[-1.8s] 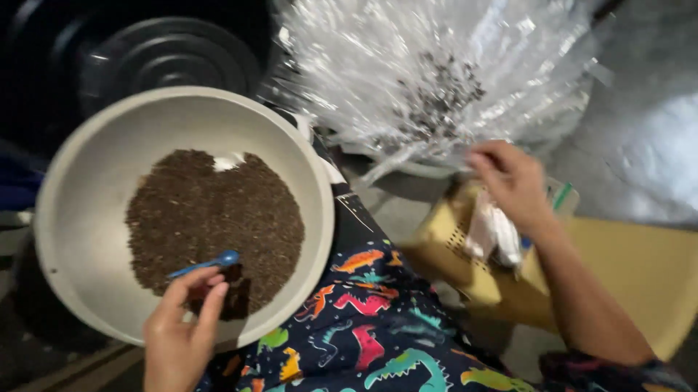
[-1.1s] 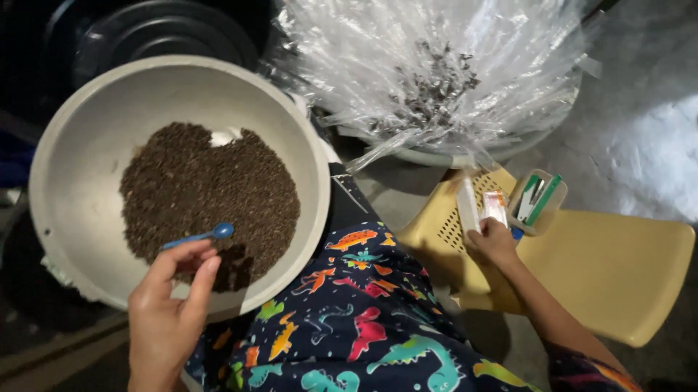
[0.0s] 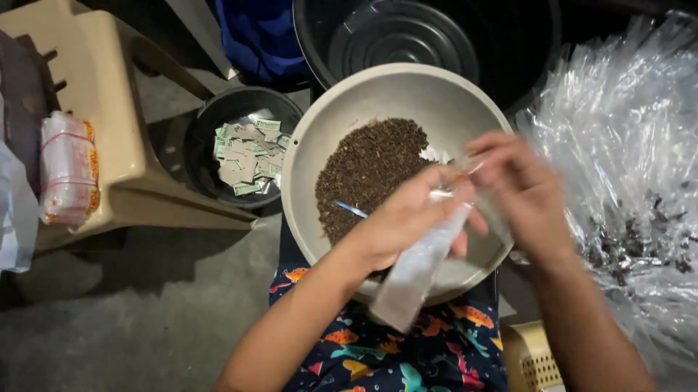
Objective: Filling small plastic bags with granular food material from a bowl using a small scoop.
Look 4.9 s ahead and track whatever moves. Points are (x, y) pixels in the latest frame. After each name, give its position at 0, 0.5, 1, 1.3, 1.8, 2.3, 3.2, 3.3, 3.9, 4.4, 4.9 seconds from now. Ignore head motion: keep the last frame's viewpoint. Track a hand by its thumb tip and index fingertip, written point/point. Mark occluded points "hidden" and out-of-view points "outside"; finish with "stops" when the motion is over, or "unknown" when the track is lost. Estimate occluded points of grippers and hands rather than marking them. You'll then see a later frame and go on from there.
stack of narrow clear plastic bags: (423, 257) (397, 167) (340, 168) (340, 168) (340, 168) (340, 168) (340, 168) (340, 168) (340, 168) (340, 168) (371, 173)
clear wrapper with orange print: (462, 180) (591, 108) (472, 182) (374, 208) (409, 180) (435, 166) (412, 96) (381, 17) hidden hidden hidden
left hand: (470, 194)/(477, 187) (393, 179)/(372, 173) (436, 198)/(446, 211) (398, 150)/(396, 153) (409, 186)/(413, 165) (418, 162)/(420, 151) (390, 64)/(388, 95) outside/(383, 54) outside (319, 128)/(311, 97) (396, 179)/(399, 161)
right hand: (477, 172)/(474, 172) (646, 154)/(650, 145) (511, 154)/(528, 157) (372, 249)/(359, 236) (432, 176)/(431, 175) (449, 190)/(439, 168) (431, 111)/(430, 102) (454, 86)/(448, 78) (482, 91)/(482, 79) (476, 124)/(482, 89) (477, 146)/(493, 119)

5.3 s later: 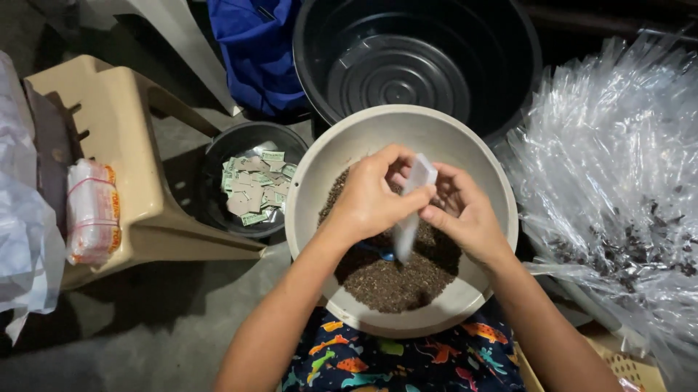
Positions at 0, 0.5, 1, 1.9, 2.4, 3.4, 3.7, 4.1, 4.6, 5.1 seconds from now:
stack of narrow clear plastic bags: (412, 207) (401, 217) (396, 212) (411, 225) (408, 226) (415, 204) (420, 192) (419, 191) (378, 209) (391, 190)
left hand: (429, 197)/(416, 172) (418, 195)/(406, 177) (414, 201)/(411, 185) (416, 198)/(407, 182) (419, 212)/(409, 185) (397, 187)/(402, 168) (371, 190)/(381, 168) (386, 196)/(379, 174) (390, 189)/(395, 165) (406, 201)/(415, 166)
right hand: (415, 213)/(429, 161) (419, 212)/(423, 175) (435, 208)/(439, 176) (420, 220)/(419, 191) (411, 222)/(419, 183) (431, 235)/(427, 188) (483, 197)/(476, 168) (479, 192)/(470, 167) (424, 181)/(433, 158) (394, 226)/(398, 209)

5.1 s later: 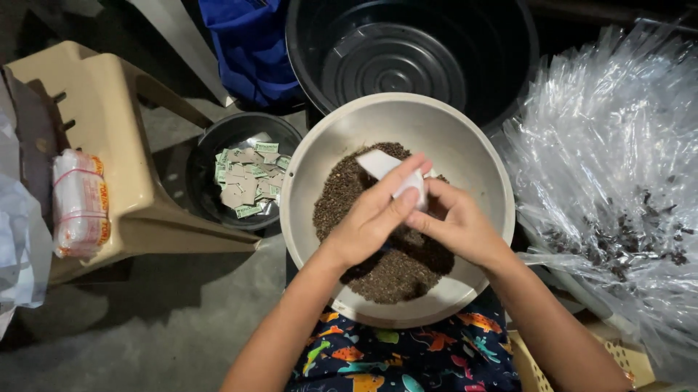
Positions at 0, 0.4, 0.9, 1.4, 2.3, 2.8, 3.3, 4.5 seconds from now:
stack of narrow clear plastic bags: (399, 179) (455, 239) (404, 195) (428, 181) (416, 189) (375, 197) (400, 189) (426, 185)
left hand: (412, 191)/(420, 155) (426, 253)/(420, 146) (375, 176)/(375, 197) (406, 132)/(399, 179) (392, 148)/(404, 173) (369, 218)/(399, 149) (389, 165)/(398, 155) (408, 168)/(423, 146)
right hand: (398, 216)/(402, 200) (430, 221)/(414, 220) (447, 208)/(440, 187) (454, 121)/(487, 141) (452, 123)/(461, 143) (413, 166)/(426, 162) (388, 146)/(404, 183) (428, 215)/(418, 208)

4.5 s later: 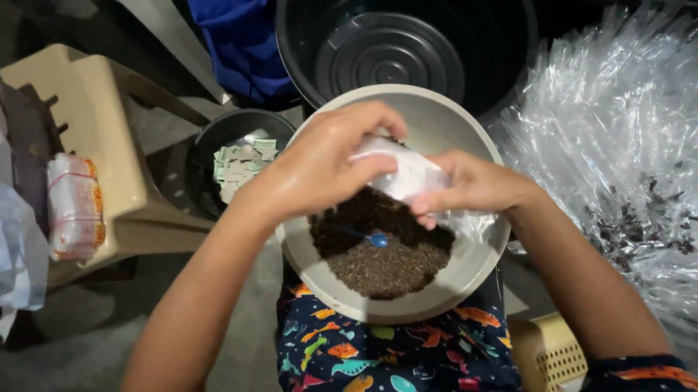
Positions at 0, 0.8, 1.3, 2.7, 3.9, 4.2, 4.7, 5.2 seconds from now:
small blue scoop: (364, 236) (364, 236) (356, 232) (426, 207) (453, 199) (495, 187) (580, 163) (473, 185)
stack of narrow clear plastic bags: (412, 179) (384, 178) (375, 166) stops
small clear plastic bag: hidden hidden hidden (420, 167) (425, 245) (417, 195) (510, 167) (438, 191)
left hand: (391, 162)/(405, 138) (361, 178)/(358, 170) (370, 166)/(356, 156) (427, 163)/(428, 151) (446, 250)/(425, 226) (453, 181)/(417, 155) (415, 180)/(423, 188) (431, 202)/(445, 199)
right hand: (416, 209)/(406, 201) (423, 188)/(414, 175) (369, 232)/(369, 217) (435, 194)/(426, 169) (456, 182)/(453, 201) (409, 212)/(400, 215) (518, 160)/(510, 183) (448, 174)/(443, 178)

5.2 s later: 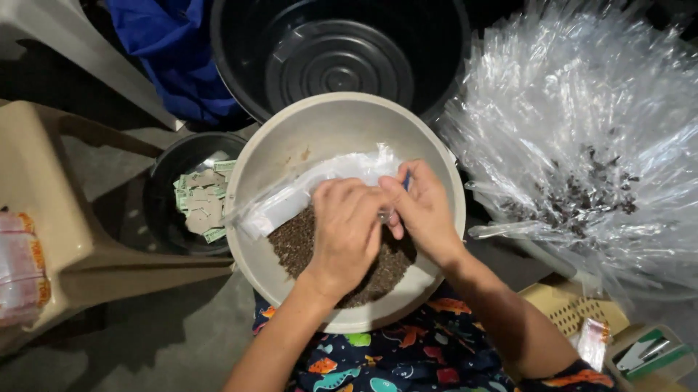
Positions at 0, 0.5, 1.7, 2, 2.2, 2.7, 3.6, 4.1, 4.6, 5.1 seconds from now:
small blue scoop: (404, 187) (421, 219) (444, 190) (376, 189) (377, 218) (403, 203) (391, 262) (398, 215) (403, 176) (415, 195)
small clear plastic bag: (386, 194) (383, 233) hidden hidden hidden hidden hidden hidden hidden hidden
small clear plastic bag: hidden hidden (379, 170) (344, 225) (321, 243) (370, 263) (349, 230) (365, 211) (386, 180) (383, 207)
left hand: (379, 206)/(391, 202) (387, 212)/(382, 203) (391, 158)/(386, 158) (363, 234)/(339, 223) (327, 235)/(276, 218) (401, 237)/(379, 212) (336, 174)/(340, 166) (362, 188)/(359, 175) (366, 209)/(376, 197) (379, 211)/(377, 195)
right hand: (394, 176)/(392, 179) (400, 221)/(398, 230) (442, 163)/(431, 164) (365, 207)/(359, 212) (372, 224)/(373, 236) (403, 189)/(392, 197) (382, 233)/(379, 235) (369, 234)/(375, 232) (387, 172)/(389, 182) (380, 209)/(383, 195)

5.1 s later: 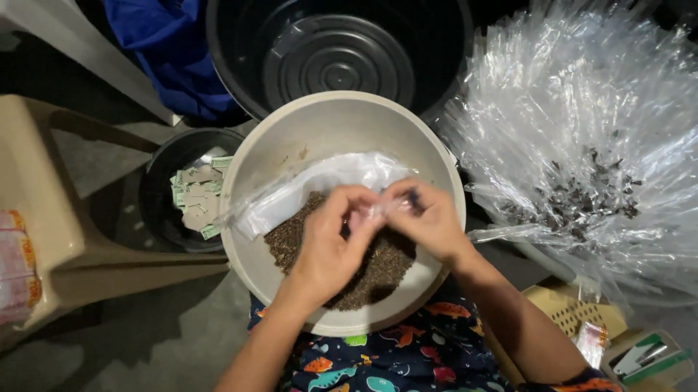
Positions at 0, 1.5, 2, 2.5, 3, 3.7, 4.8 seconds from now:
small blue scoop: (412, 199) (392, 224) (379, 212) (447, 163) (431, 179) (417, 194) hidden
small clear plastic bag: hidden (352, 223) (320, 264) (356, 274) (392, 207) (390, 217) hidden
left hand: (376, 217)/(373, 200) (358, 204)/(363, 197) (343, 255)/(289, 242) (386, 237)/(368, 215) (381, 234)/(381, 224) (375, 221)/(383, 225) (405, 159)/(406, 142)
right hand: (376, 213)/(380, 199) (399, 202)/(386, 210) (369, 217)/(370, 231) (429, 163)/(412, 180) (431, 201)/(414, 187) (392, 192)/(400, 189) (572, 156)/(574, 158)

